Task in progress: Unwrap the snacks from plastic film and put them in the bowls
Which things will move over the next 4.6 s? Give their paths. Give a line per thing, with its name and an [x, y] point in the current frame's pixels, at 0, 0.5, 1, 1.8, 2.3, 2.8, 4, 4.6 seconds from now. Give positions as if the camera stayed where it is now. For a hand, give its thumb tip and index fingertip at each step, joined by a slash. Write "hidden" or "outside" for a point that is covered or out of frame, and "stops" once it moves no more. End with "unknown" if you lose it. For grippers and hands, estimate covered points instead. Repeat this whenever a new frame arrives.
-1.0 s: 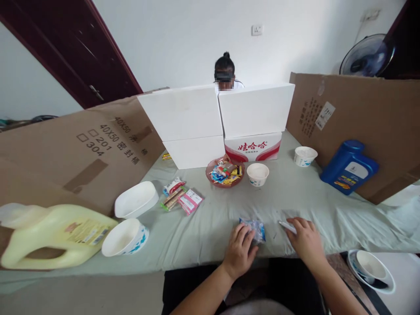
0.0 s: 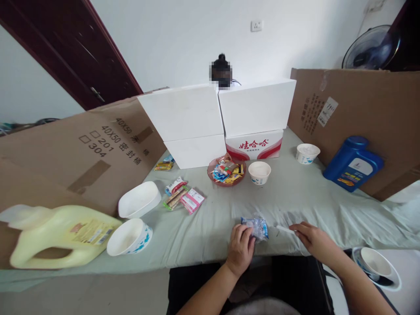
blue snack packets: [255, 228] [252, 228] [250, 225] [250, 225] [254, 226] [248, 217] [226, 177] [226, 177]
clear plastic film: [257, 227] [243, 226] [244, 221] [250, 225] [251, 218] [249, 229] [246, 234] [243, 233]
white utility knife: [290, 231] [303, 231] stops
left hand: [251, 237]/[254, 229] [229, 229]/[226, 231] [227, 238]/[227, 227] [241, 237]/[246, 235] [251, 237]/[250, 218] [245, 213]/[248, 210] [218, 250]/[225, 250] [223, 227]/[222, 224]
right hand: [296, 230]/[287, 229] [266, 237]/[262, 222] [261, 235]/[254, 234] [272, 234]/[267, 233] [260, 235]/[258, 217] [258, 242]/[259, 216] [275, 243]/[268, 241] [270, 239]/[262, 235]

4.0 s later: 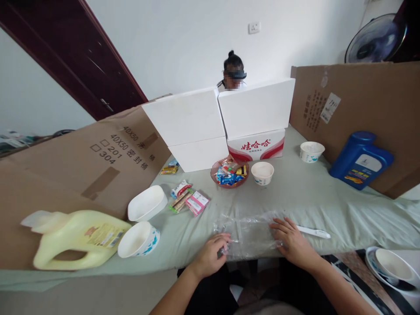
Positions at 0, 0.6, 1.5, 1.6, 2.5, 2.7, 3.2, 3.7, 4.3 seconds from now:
clear plastic film: [251, 235] [247, 235] [248, 234] [248, 234] [240, 235] [241, 235] [248, 233] [246, 235] [248, 236]
left hand: [224, 252]/[230, 251] [228, 228]/[227, 226] [222, 233]/[228, 227] [222, 233]/[228, 228] [211, 223]/[210, 218] [213, 223]/[212, 216] [250, 247]/[253, 226] [240, 244]/[239, 222] [220, 259]/[221, 255]
right hand: [281, 244]/[273, 242] [275, 240]/[267, 236] [270, 222]/[268, 216] [270, 223]/[267, 217] [268, 224]/[265, 216] [267, 224]/[265, 216] [277, 219]/[277, 211] [252, 252]/[251, 224] [279, 246]/[274, 248]

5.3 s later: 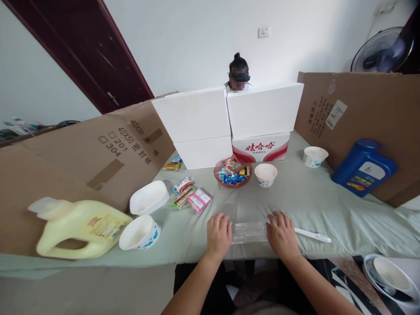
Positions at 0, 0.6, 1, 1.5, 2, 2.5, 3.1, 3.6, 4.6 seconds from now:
clear plastic film: [249, 231] [253, 231] [245, 231] [238, 231] [237, 231] [236, 229] [248, 226] [247, 225] [248, 232]
left hand: [229, 222]/[229, 218] [244, 241]/[239, 220] [263, 257]/[265, 240] [260, 256]/[263, 243] [253, 248]/[256, 236] [261, 250]/[257, 237] [248, 240]/[250, 234] [243, 240]/[246, 232] [240, 236]/[243, 233]
right hand: [268, 224]/[267, 219] [274, 229]/[276, 216] [277, 228]/[277, 228] [261, 220]/[255, 223] [261, 228]/[258, 223] [258, 234]/[260, 235] [262, 240]/[258, 237] [259, 241]/[253, 231] [257, 231]/[254, 232]

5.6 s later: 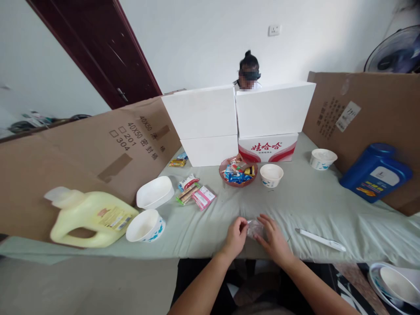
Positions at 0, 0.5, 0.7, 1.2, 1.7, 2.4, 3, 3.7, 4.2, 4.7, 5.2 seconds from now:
clear plastic film: [255, 228] [262, 194] [270, 170] [267, 171] hidden hidden hidden hidden hidden hidden hidden
white utility knife: [321, 240] [321, 240] [321, 240] [321, 240] [321, 240] [321, 240] [321, 240] [320, 237] [266, 230] [298, 233] [311, 241]
pink snack packets: [204, 198] [204, 198] [204, 198] [204, 198] [204, 198] [206, 197] [248, 225] [257, 230] [252, 227] stops
clear plastic film: [204, 198] [204, 198] [204, 198] [204, 198] [204, 198] [206, 197] [248, 225] [257, 230] [252, 227] [255, 231] [241, 226]
white paper bowl with blue pattern: [271, 175] [271, 175] [271, 175] [271, 175] [277, 173] [285, 173] stops
left hand: [247, 226]/[248, 226] [243, 223]/[241, 222] [249, 226]/[248, 227] [249, 226]/[248, 229] [250, 230]/[250, 230] [209, 205]/[206, 192] [237, 218]/[245, 220] [253, 241]/[259, 234] [254, 242]/[259, 237] [245, 234]/[246, 233] [230, 234]/[228, 224]
right hand: [255, 235]/[255, 219] [268, 192]/[267, 188] [276, 169]/[276, 164] [266, 171]/[268, 170] [274, 180]/[272, 178] [268, 221]/[266, 217] [262, 227]/[258, 217] [307, 232]/[303, 228] [264, 234]/[256, 233] [296, 233]/[289, 230] [254, 240]/[254, 215]

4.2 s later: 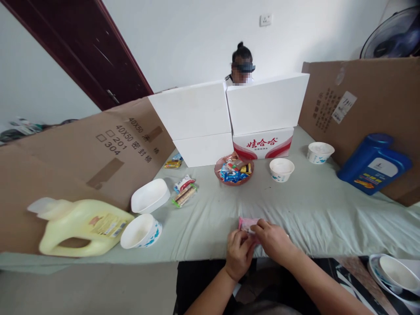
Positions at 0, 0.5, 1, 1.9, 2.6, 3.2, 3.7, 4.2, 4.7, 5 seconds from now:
white utility knife: [261, 232] [295, 231] [313, 239] stops
pink snack packets: [249, 227] [252, 231] [249, 230] [253, 224] [255, 224] [245, 210] [243, 201] [246, 188] [252, 205] [255, 204]
clear plastic film: [249, 227] [252, 231] [237, 227] [248, 225] [252, 237] [244, 239] [241, 236] [239, 235] [238, 235] [242, 234]
left hand: [252, 243]/[256, 237] [242, 234]/[243, 233] [226, 235]/[224, 226] [243, 243]/[245, 245] [244, 234]/[248, 221] [239, 219]/[239, 207] [238, 205]/[234, 196] [245, 189]/[240, 180] [249, 206]/[243, 202] [257, 206]/[251, 198]
right hand: [262, 234]/[254, 233] [294, 230]/[287, 227] [251, 240]/[251, 215] [281, 245]/[267, 242] [273, 225]/[265, 213] [265, 220]/[260, 211] [263, 221]/[259, 214] [262, 223]/[257, 214] [260, 227]/[255, 213] [259, 228]/[253, 216]

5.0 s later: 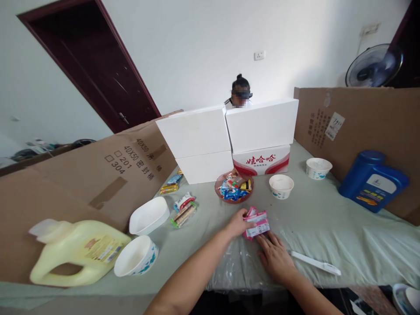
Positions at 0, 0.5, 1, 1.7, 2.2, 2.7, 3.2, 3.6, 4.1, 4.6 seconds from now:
pink snack packets: [256, 223] [241, 182] stops
clear plastic film: [243, 258] [242, 252] [248, 258] [248, 259] [248, 241] [244, 230] [248, 234] [243, 235] [245, 235] [245, 228]
left hand: [258, 225]/[251, 216] [235, 175]/[230, 172] [245, 254]/[248, 236] [222, 293]/[226, 292] [223, 237]/[225, 237] [219, 229]/[219, 223] [248, 244]/[247, 226] [246, 244]/[247, 224] [225, 252]/[225, 236] [215, 231]/[218, 233]
right hand: [262, 251]/[254, 237] [261, 251]/[254, 237] [262, 251]/[254, 237] [296, 294]/[290, 292] [270, 272]/[265, 262] [266, 220]/[264, 216] [271, 221]/[268, 215] [242, 240]/[241, 223] [270, 254]/[267, 232] [273, 228]/[271, 230]

